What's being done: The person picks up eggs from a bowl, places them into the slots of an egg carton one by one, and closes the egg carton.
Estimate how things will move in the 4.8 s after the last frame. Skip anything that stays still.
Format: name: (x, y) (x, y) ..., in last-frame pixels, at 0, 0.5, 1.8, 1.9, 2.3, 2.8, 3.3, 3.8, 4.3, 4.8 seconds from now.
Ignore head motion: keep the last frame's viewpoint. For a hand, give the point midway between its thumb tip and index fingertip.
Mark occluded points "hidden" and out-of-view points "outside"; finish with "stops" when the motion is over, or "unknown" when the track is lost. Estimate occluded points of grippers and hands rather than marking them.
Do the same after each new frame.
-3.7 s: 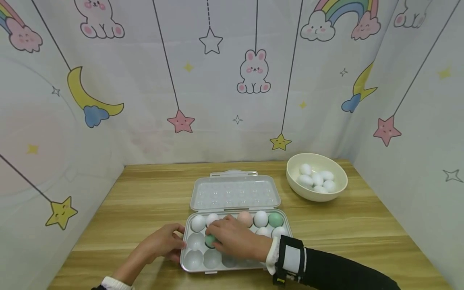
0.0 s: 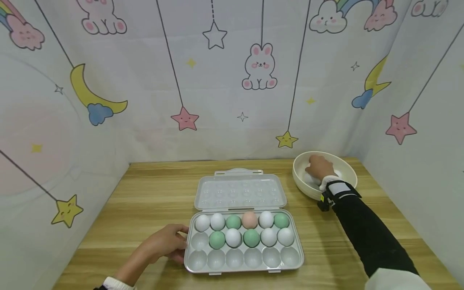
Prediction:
white egg: (310, 168) (309, 157) (250, 164) (243, 170) (217, 205) (200, 233) (198, 239) stops
right hand: (303, 166) (301, 154) (242, 163) (236, 170) (209, 204) (194, 232) (192, 237) (192, 240) (191, 239) (201, 220)

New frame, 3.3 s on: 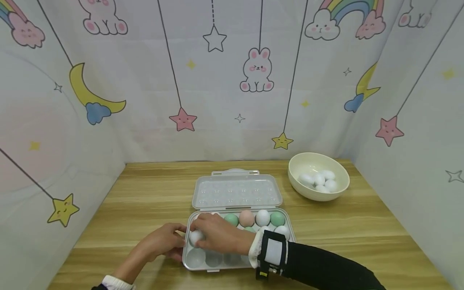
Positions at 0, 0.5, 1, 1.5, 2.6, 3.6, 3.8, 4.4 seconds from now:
right hand: (190, 236) (191, 238) (189, 238) (200, 218) (278, 156) (299, 167) (297, 170) (295, 174)

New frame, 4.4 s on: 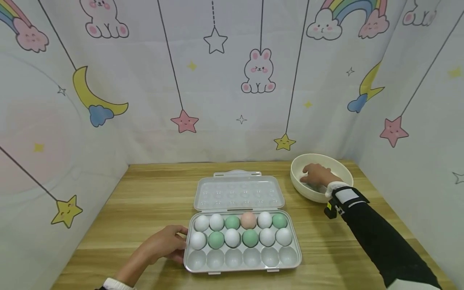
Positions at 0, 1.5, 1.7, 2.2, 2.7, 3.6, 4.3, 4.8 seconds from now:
white egg: (309, 180) (310, 165) (313, 161) (312, 172) (299, 213) (288, 250) (288, 254) (288, 254)
right hand: (297, 175) (299, 162) (301, 160) (302, 172) (290, 210) (280, 247) (281, 251) (282, 252)

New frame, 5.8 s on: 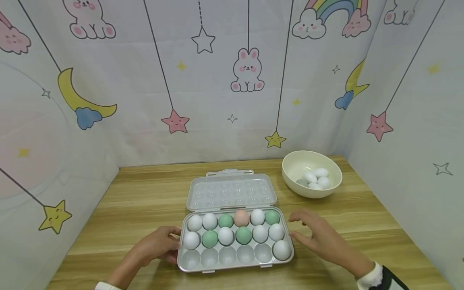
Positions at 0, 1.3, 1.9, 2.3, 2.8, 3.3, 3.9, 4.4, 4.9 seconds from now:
white egg: (310, 176) (310, 176) (310, 176) (310, 176) (310, 176) (307, 175) (306, 169) (309, 159) (306, 160)
right hand: (284, 226) (308, 161) (303, 162) (298, 167) (297, 172) (299, 177) (297, 167) (299, 157) (297, 158)

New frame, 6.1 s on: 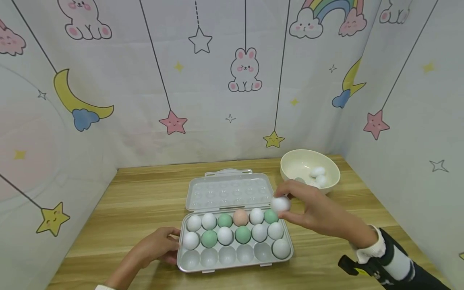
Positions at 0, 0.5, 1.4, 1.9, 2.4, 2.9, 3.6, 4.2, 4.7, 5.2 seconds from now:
white egg: (280, 205) (274, 229) (264, 249) stops
right hand: (272, 207) (266, 229) (258, 249) (257, 250) (255, 251) (255, 252) (263, 236) (297, 185) (305, 162) (305, 160)

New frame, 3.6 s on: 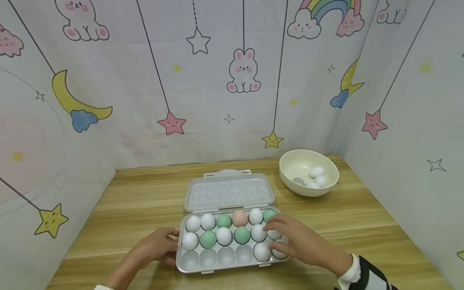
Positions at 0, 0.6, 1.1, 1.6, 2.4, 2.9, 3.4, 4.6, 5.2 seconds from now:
white egg: (316, 172) (316, 172) (316, 172) (316, 172) (313, 171) (310, 170) (311, 159) (288, 164) (270, 191)
right hand: (262, 236) (295, 185) (304, 162) (304, 160) (301, 170) (302, 170) (301, 158) (280, 165) (262, 194)

